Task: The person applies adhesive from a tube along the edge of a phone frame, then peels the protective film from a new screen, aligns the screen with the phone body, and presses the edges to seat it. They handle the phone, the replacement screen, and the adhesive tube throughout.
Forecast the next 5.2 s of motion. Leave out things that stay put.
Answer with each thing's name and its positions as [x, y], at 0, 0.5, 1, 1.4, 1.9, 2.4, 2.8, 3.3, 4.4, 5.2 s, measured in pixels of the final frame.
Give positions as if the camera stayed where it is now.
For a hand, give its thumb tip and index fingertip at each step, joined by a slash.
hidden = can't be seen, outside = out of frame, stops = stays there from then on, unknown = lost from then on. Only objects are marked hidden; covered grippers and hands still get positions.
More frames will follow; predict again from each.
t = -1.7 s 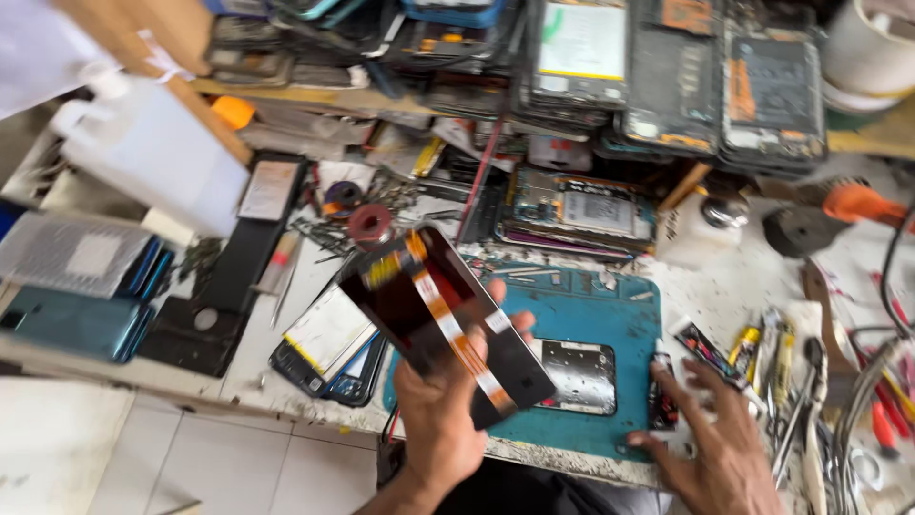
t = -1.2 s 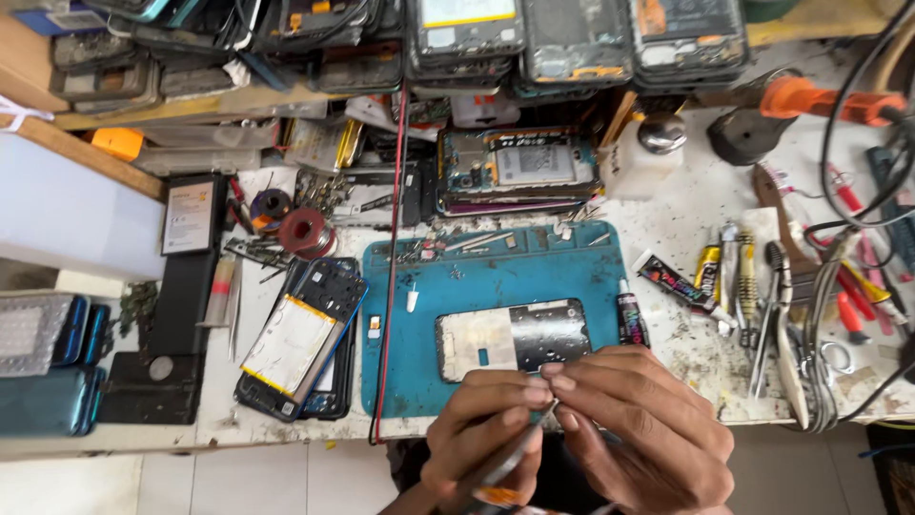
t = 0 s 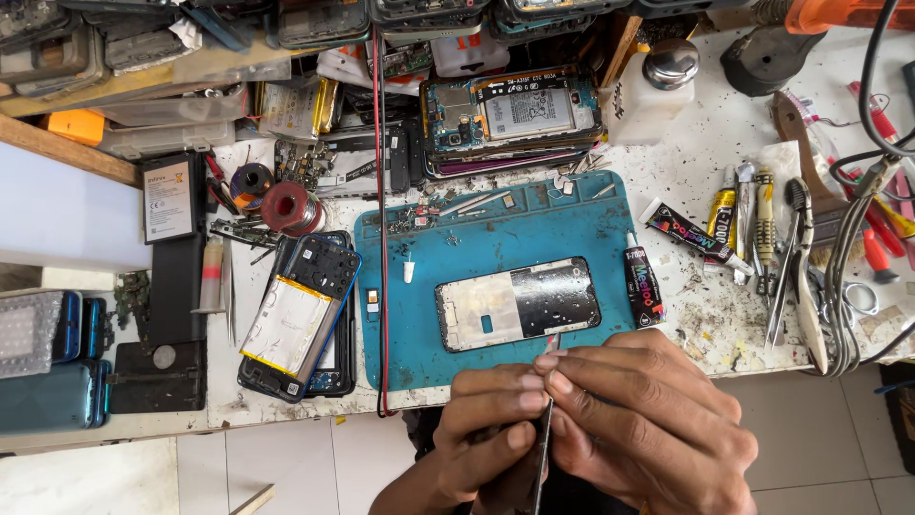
replacement phone screen with orange flex cable: [540, 443] [545, 444] [559, 434] [614, 488] [633, 496] [637, 499] [642, 505] outside [549, 371] [521, 378]
left hand: [557, 440]/[529, 426] [562, 440]/[534, 430] [569, 447]/[550, 422] [622, 496]/[606, 477] [635, 502]/[626, 485] [630, 509]/[629, 478] outside/[633, 488] outside/[638, 514] [563, 381]/[550, 345] [488, 393]/[525, 345]
right hand: [544, 391]/[550, 372] [542, 397]/[555, 378] [561, 400]/[577, 379] [609, 451]/[629, 435] [634, 466]/[652, 449] [649, 475]/[671, 453] [658, 485]/[678, 466] [654, 499]/[675, 482] [626, 398]/[642, 351] [564, 360]/[584, 343]

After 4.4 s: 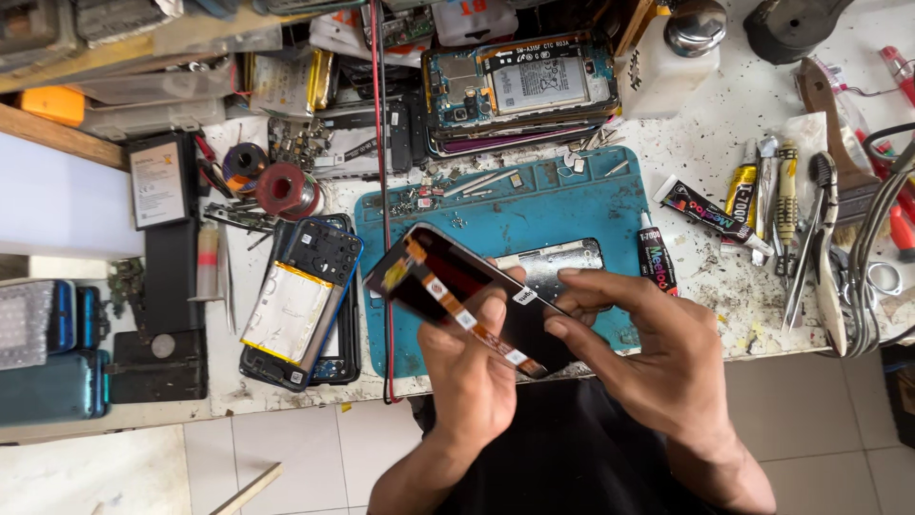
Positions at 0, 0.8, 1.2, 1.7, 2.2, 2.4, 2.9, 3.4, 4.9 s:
replacement phone screen with orange flex cable: [472, 302] [428, 305] [427, 315] [455, 323] [464, 313] [466, 315] [451, 307] [439, 308] [419, 245]
left hand: [488, 314]/[481, 277] [393, 325]/[442, 271] [428, 361]/[411, 304] [462, 377]/[446, 303] [472, 389]/[457, 314] [468, 377]/[452, 313] [445, 359]/[418, 298] [449, 348]/[421, 288] [405, 294]/[372, 213]
right hand: [557, 330]/[574, 272] [478, 281]/[494, 256] [466, 304]/[471, 265] [471, 294]/[506, 271] [450, 288]/[490, 264] [458, 300]/[495, 262] [457, 293]/[491, 253] [448, 294]/[466, 255] [450, 221]/[466, 184]

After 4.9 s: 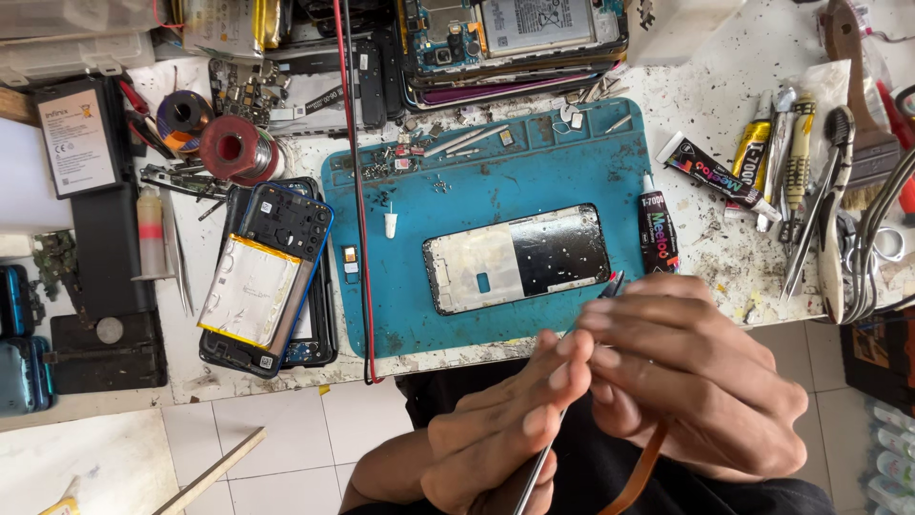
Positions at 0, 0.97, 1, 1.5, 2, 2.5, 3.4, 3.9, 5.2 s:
replacement phone screen with orange flex cable: [566, 403] [580, 398] [581, 399] [572, 397] [572, 389] [561, 387] [550, 402] [486, 422] [499, 422]
left hand: [548, 440]/[545, 400] [588, 455]/[581, 419] [589, 455]/[583, 418] [586, 438]/[588, 398] [585, 420]/[575, 377] [541, 428]/[548, 384] [560, 428]/[556, 409] [532, 393]/[534, 358] [542, 398]/[527, 375]
right hand: [582, 366]/[602, 338] [556, 384]/[617, 332] [556, 386]/[616, 334] [553, 385]/[613, 322] [562, 368]/[616, 318] [558, 369]/[616, 326] [580, 343]/[620, 318] [583, 326]/[608, 311] [566, 336]/[588, 319]

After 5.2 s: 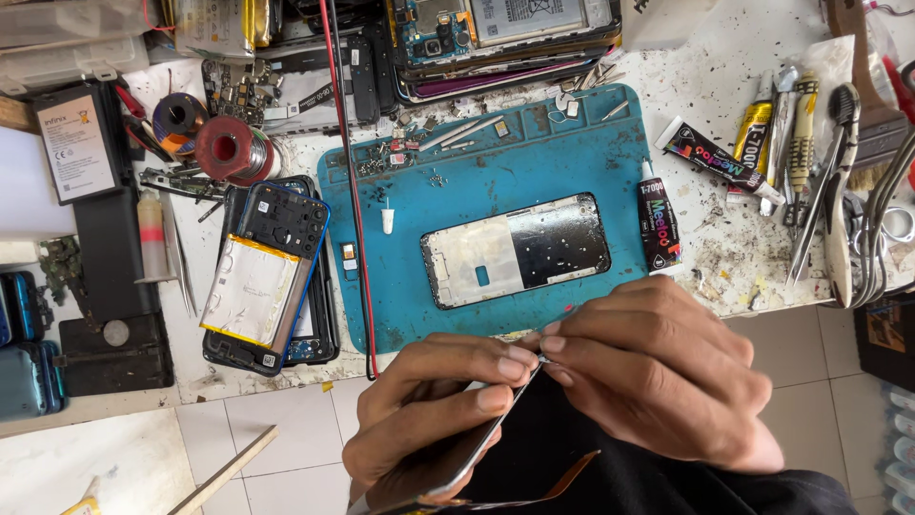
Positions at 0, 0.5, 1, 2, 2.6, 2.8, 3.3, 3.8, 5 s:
replacement phone screen with orange flex cable: [479, 432] [470, 421] [489, 398] [422, 458] [513, 405] [506, 407] [484, 415] stops
left hand: [520, 409]/[501, 390] [489, 437]/[508, 391] [504, 415]/[475, 339] [360, 469]/[368, 415] [517, 486]/[531, 484] [519, 477]/[545, 491] [547, 476]/[571, 488] [553, 473]/[571, 483] [558, 474]/[576, 493]
right hand: [543, 350]/[559, 336] [579, 413]/[580, 394] [567, 416]/[573, 408] [534, 451]/[531, 438] [593, 466]/[584, 446] [584, 454]/[582, 439] [569, 444]/[577, 420] [595, 470]/[559, 430] [562, 441]/[570, 427]

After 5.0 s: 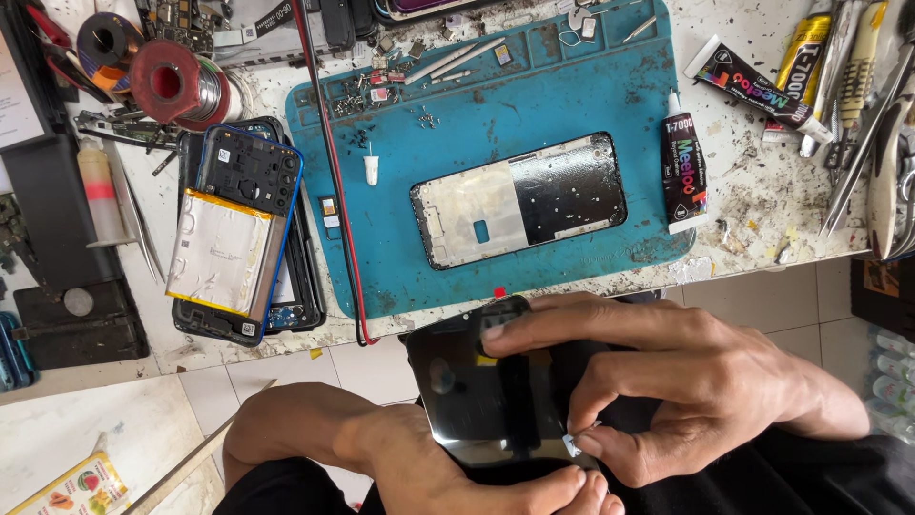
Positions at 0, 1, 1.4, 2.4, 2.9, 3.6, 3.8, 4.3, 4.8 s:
replacement phone screen with orange flex cable: [495, 405] [514, 415] [542, 409] [478, 226] [398, 227] [334, 218] [337, 221] [363, 226] [349, 228]
left hand: [574, 458]/[596, 484] [570, 460]/[612, 483] [600, 457]/[641, 488] [354, 203]/[379, 102] [232, 240]/[231, 151] [146, 244]/[180, 155] [156, 246]/[210, 160] [201, 241]/[236, 147] [184, 237]/[226, 150]
right hand: [587, 439]/[597, 423] [602, 433]/[615, 419] [633, 407]/[644, 400] [842, 156]/[835, 128] [790, 148]/[792, 129] [780, 182]/[749, 147] [772, 185]/[743, 151] [777, 166]/[776, 150] [781, 174]/[787, 143]

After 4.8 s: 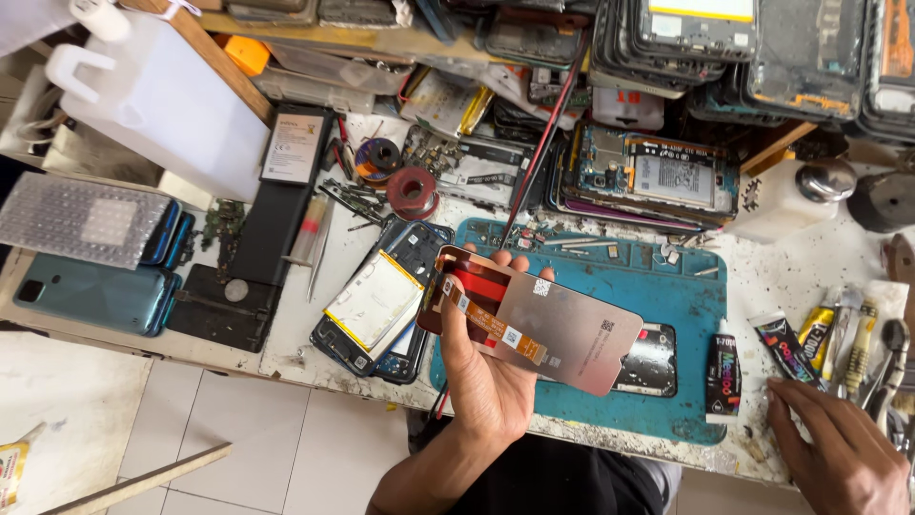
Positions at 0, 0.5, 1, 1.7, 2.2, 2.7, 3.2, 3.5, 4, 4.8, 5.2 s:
replacement phone screen with orange flex cable: [529, 319] [537, 317] [553, 339] [621, 490] [678, 445] [652, 433] [674, 484] [576, 399] [584, 464] [620, 514] [601, 493]
left hand: [450, 288]/[477, 255] [455, 284]/[486, 250] [466, 299]/[495, 275] [469, 342]/[497, 326] [707, 430]/[759, 398] [579, 444]/[620, 340] outside/[743, 506] [630, 446]/[657, 384] [653, 468]/[678, 393] [670, 496]/[695, 423] [673, 485]/[700, 409]
right hand: [773, 402]/[778, 382] [776, 421]/[775, 398] [771, 433]/[772, 408] [790, 438]/[805, 418] [844, 482]/[699, 422] [732, 513]/[709, 404] [743, 499]/[817, 346] [709, 448]/[796, 405] [661, 441]/[700, 441] [684, 469]/[732, 471] [692, 456]/[741, 461]

